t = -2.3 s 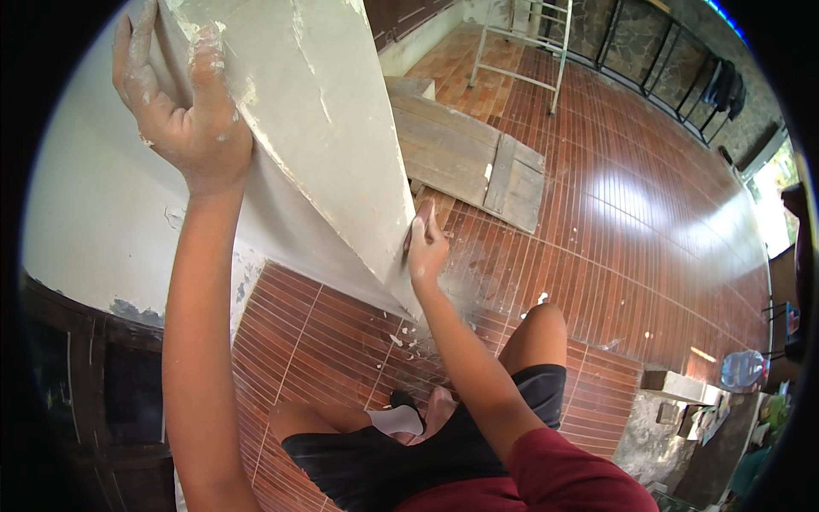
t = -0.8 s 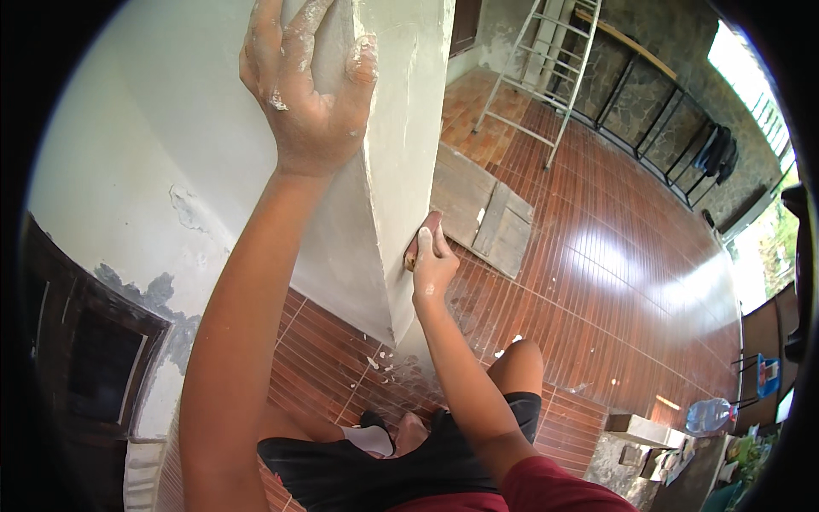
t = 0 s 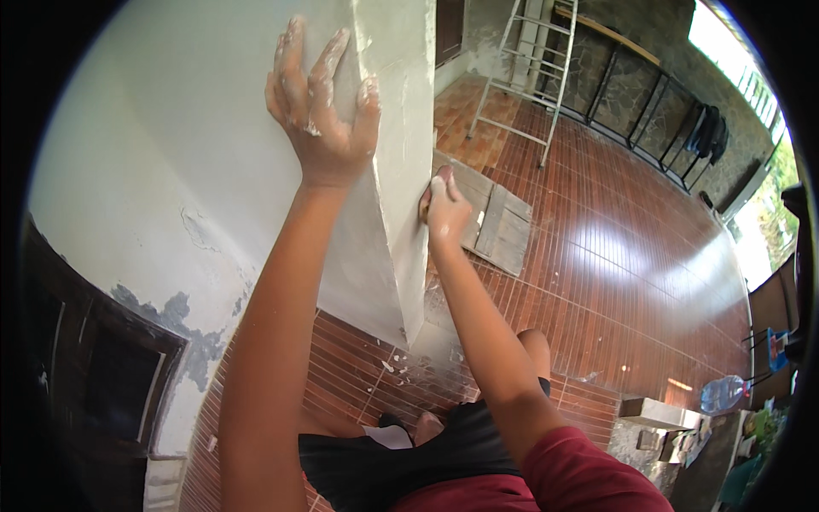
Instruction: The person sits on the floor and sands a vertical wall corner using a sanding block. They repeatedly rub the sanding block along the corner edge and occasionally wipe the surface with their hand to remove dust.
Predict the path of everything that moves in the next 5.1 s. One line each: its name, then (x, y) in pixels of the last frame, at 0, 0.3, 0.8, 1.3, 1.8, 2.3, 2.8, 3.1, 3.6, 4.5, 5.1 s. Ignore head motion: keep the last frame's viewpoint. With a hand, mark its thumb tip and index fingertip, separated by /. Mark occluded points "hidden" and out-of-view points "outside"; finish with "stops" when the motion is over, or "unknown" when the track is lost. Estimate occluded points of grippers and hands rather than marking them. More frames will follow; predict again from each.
reddish-brown sanding block: (434, 193) (456, 175) (433, 347) (459, 350) (456, 346) (442, 344) (440, 343) (460, 341) (471, 342) (426, 350) (413, 285)
left hand: (370, 83)/(342, 35) (367, 91)/(345, 42) (405, 241)/(416, 204) (413, 243)/(414, 207) (413, 262)/(415, 226) (416, 254)/(414, 223) (424, 255)/(430, 222) (427, 254)/(436, 219) (435, 259)/(432, 224) (378, 392)/(372, 383) (405, 401)/(394, 388)
right hand: (433, 180)/(437, 177) (457, 166)/(456, 166) (436, 343)/(434, 342) (461, 340)/(463, 341) (457, 339)/(459, 339) (445, 338)/(447, 337) (443, 336)/(445, 334) (464, 333)/(464, 331) (474, 332)/(474, 329) (424, 342)/(435, 333) (418, 276)/(430, 265)

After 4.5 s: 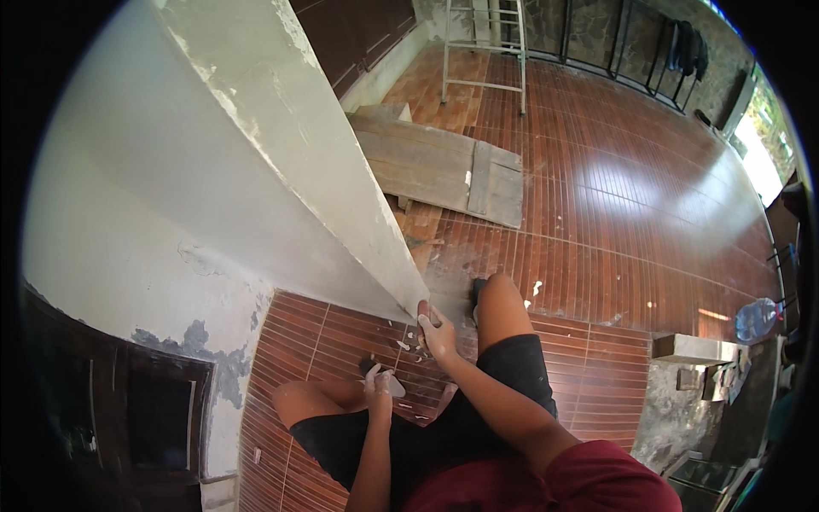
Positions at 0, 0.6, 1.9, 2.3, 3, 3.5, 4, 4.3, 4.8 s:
reddish-brown sanding block: (425, 321) (395, 259) (394, 255) (394, 257) (400, 245) (401, 236) (393, 252) (394, 246) (406, 231)
left hand: (384, 373)/(379, 365) (415, 377)/(404, 366) (417, 386)/(408, 375) (407, 382)/(398, 373) (418, 381)/(409, 370) (419, 379)/(409, 368) (422, 380)/(413, 369) (424, 380)/(414, 369) (427, 373)/(416, 361)
right hand: (419, 314)/(432, 303) (398, 249)/(410, 236) (397, 242)/(410, 228) (397, 245)/(409, 233) (399, 244)/(412, 229) (396, 241)/(407, 229) (395, 243)/(409, 232) (392, 239)/(406, 229) (398, 230)/(406, 224)

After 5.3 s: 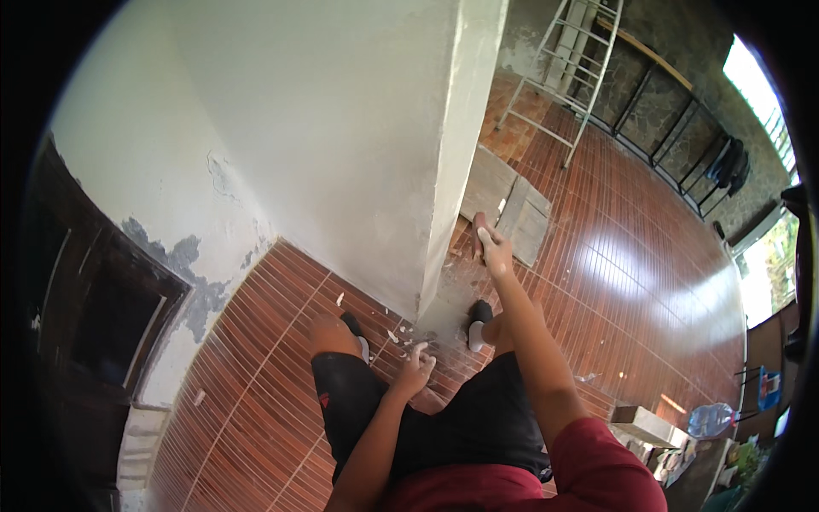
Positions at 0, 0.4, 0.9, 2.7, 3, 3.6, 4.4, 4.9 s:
reddish-brown sanding block: (479, 237) (452, 338) (429, 347) (452, 255) (446, 229) (451, 219) (445, 218) (438, 224)
left hand: (432, 359)/(424, 344) (421, 340)/(427, 335) (420, 338)/(420, 339) (384, 248)/(365, 232) (441, 88)/(389, 32) (405, 92)/(377, 44) (424, 99)/(381, 46) (422, 96)/(372, 45)
right hand: (477, 232)/(476, 229) (459, 334)/(450, 326) (432, 353)/(429, 340) (452, 260)/(458, 253) (449, 221)/(457, 219) (453, 217)/(467, 214) (443, 220)/(453, 217) (443, 219)/(450, 217)

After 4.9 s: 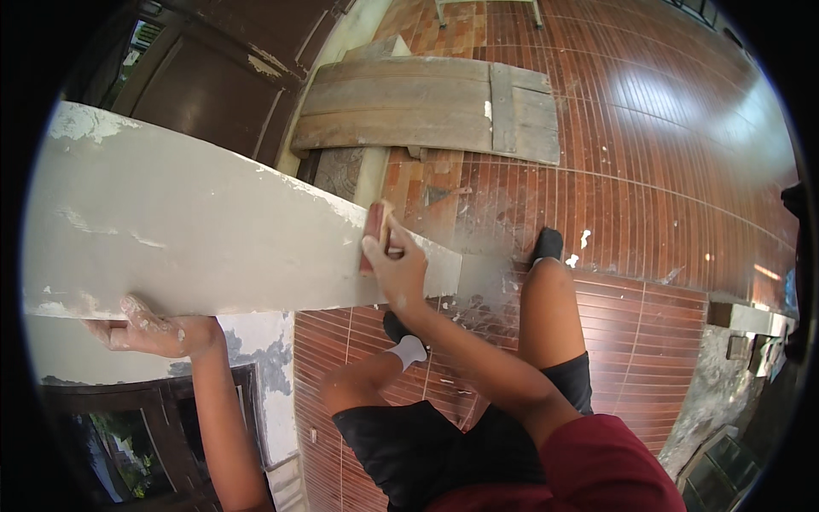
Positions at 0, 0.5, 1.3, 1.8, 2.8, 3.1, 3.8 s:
reddish-brown sanding block: (375, 237) (387, 218) (364, 232) (387, 221) (454, 198) (435, 190) (383, 365)
left hand: (140, 283)/(87, 305) (145, 290)/(89, 300) (136, 295)/(91, 294) (140, 291)/(90, 299) (144, 286)/(92, 293) (138, 286)/(90, 292) (151, 267)/(98, 287)
right hand: (372, 232)/(389, 212) (375, 230)/(395, 208) (371, 228)/(388, 205) (377, 225)/(391, 207) (452, 189)/(447, 189) (457, 181)/(417, 164) (393, 384)/(367, 332)

